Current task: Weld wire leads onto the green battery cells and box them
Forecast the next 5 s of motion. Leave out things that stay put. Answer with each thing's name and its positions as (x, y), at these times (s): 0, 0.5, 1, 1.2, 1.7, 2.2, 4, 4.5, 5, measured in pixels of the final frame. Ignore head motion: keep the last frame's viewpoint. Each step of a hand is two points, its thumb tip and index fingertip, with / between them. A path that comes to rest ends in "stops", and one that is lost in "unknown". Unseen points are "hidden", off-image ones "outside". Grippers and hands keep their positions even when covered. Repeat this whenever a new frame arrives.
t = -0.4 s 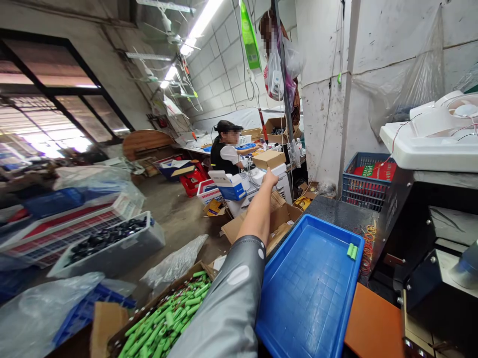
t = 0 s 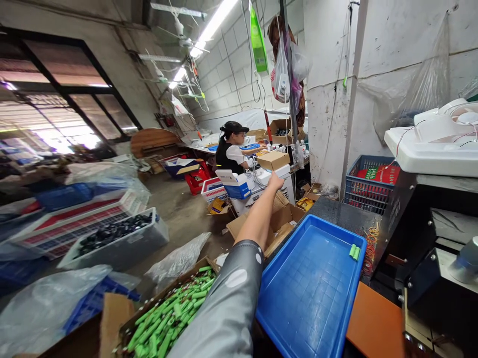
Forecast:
left hand: (283, 181)/(276, 173) (300, 206)/(302, 199) (316, 325)/(329, 287) outside outside outside outside outside outside

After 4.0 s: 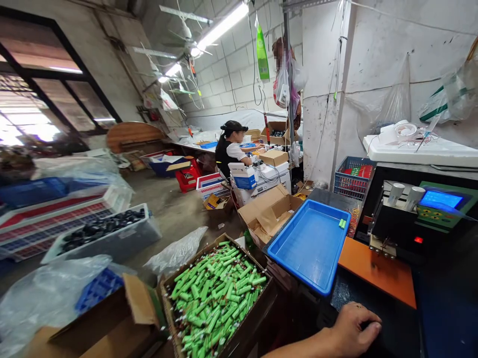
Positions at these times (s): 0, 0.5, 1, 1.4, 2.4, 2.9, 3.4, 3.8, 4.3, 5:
green battery cell: (341, 223) (341, 223) (341, 223) (341, 223) (341, 223) (341, 223) (341, 223) (341, 223) (341, 222) (355, 248)
red and black wire lead: hidden hidden hidden hidden (474, 311) (434, 307) (402, 306) (404, 290) (391, 269) (396, 273)
left hand: (378, 329)/(382, 326) (379, 331)/(382, 327) (378, 323)/(381, 322) (381, 329)/(382, 325) (439, 323)/(432, 310) (428, 316)/(418, 315) (406, 317)/(393, 316) (359, 243)/(355, 247) (344, 226)/(342, 223) (359, 254)/(359, 247)

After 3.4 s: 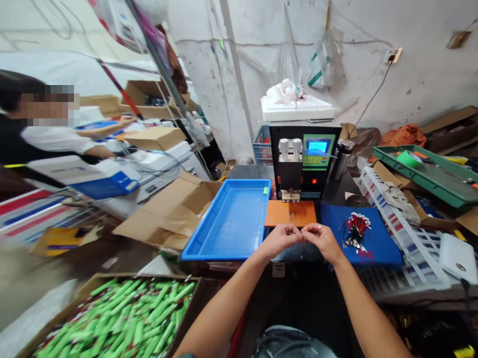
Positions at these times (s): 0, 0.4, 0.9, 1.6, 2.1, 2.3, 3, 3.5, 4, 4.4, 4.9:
green battery cell: (265, 190) (265, 190) (264, 189) (270, 207) (283, 211) (286, 210) (290, 207) stops
red and black wire lead: (302, 232) (303, 220) (298, 210) (300, 211) (301, 210) (299, 210) (296, 207) stops
left hand: (304, 238)/(299, 241) (273, 201)/(272, 206) (267, 192)/(265, 190) (273, 210)/(274, 204) (288, 212)/(284, 211) (290, 212)/(287, 208) (294, 211)/(293, 207) stops
right hand: (302, 233)/(301, 234) (302, 219)/(303, 221) (297, 208)/(299, 210) (301, 208)/(302, 209) (302, 208)/(302, 210) (302, 208)/(302, 210) (297, 203)/(297, 205) (293, 203)/(292, 204) stops

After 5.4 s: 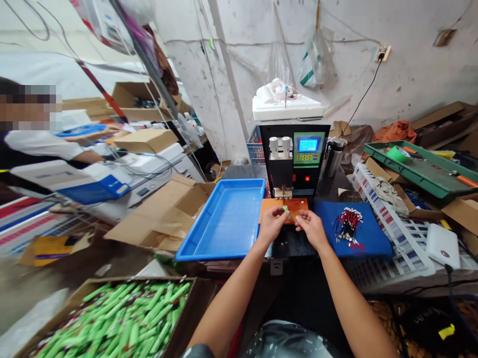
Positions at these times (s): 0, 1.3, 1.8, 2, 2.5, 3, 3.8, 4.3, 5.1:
red and black wire lead: (294, 216) (290, 208) (288, 206) (288, 204) (287, 204) (287, 205) (287, 204) (287, 204) (288, 208)
right hand: (296, 216)/(298, 212) (290, 203)/(292, 205) (288, 200)/(290, 204) (287, 200)/(290, 204) (286, 200)/(289, 204) (286, 200)/(288, 204) (286, 201)/(288, 203) (285, 201)/(288, 204) (287, 208)/(289, 208)

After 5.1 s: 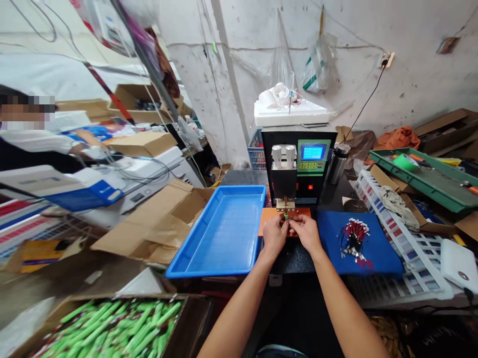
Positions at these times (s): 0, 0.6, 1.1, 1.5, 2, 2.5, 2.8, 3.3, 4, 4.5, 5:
green battery cell: (286, 217) (194, 273) hidden hidden hidden hidden hidden hidden hidden hidden hidden
red and black wire lead: (290, 221) (207, 265) hidden hidden hidden hidden hidden hidden hidden hidden hidden
red and black wire lead: hidden hidden hidden hidden hidden hidden (355, 219) (332, 223) (302, 243) (288, 238) (301, 219)
left hand: (286, 220)/(286, 219) (197, 272)/(207, 261) unknown
right hand: (289, 220)/(291, 220) (308, 233)/(312, 229) (342, 226)/(341, 224) (353, 223)/(350, 224) (349, 224)/(346, 222) (349, 213)/(348, 214) (355, 209)/(356, 210) (340, 215)/(341, 216) (303, 245)/(302, 238) (290, 235)/(292, 235) (296, 215)/(299, 216)

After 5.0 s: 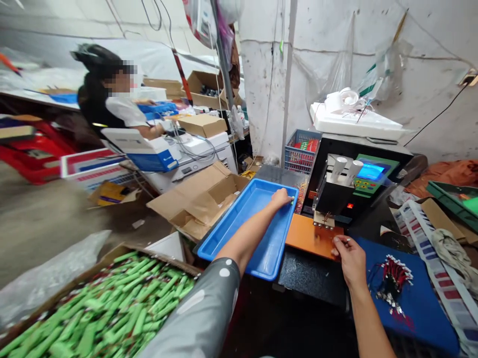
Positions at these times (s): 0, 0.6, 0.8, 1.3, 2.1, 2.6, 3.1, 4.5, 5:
green battery cell: (291, 198) (284, 194) (301, 214) (322, 233) (321, 232) (321, 231) (321, 231) (326, 243) (319, 249)
red and black wire lead: (338, 243) (343, 244) (343, 244) (333, 239) (325, 232) (324, 232) (324, 231) (329, 256) (323, 271)
left hand: (292, 200)/(287, 199) (290, 200)/(289, 200) (305, 221)/(302, 217) (325, 240)/(323, 235) (325, 238)/(325, 233) (324, 237)/(324, 232) (325, 238)/(324, 232) (333, 252)/(327, 249) (328, 251)/(322, 245)
right hand: (335, 237)/(335, 238) (339, 238)/(338, 240) (342, 239)/(339, 241) (336, 236)/(334, 236) (324, 230)/(322, 228) (324, 230)/(322, 227) (324, 230)/(322, 228) (327, 267)/(327, 257) (327, 276)/(323, 274)

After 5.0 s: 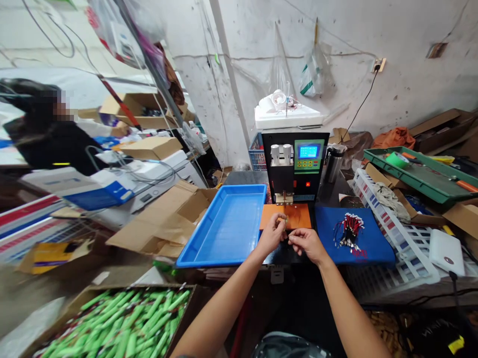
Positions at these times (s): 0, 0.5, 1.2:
green battery cell: (282, 221) (282, 214) (285, 210)
red and black wire lead: (288, 236) (292, 214) (289, 211)
right hand: (289, 237)/(290, 238) (293, 213)/(292, 215) (289, 206)/(289, 212)

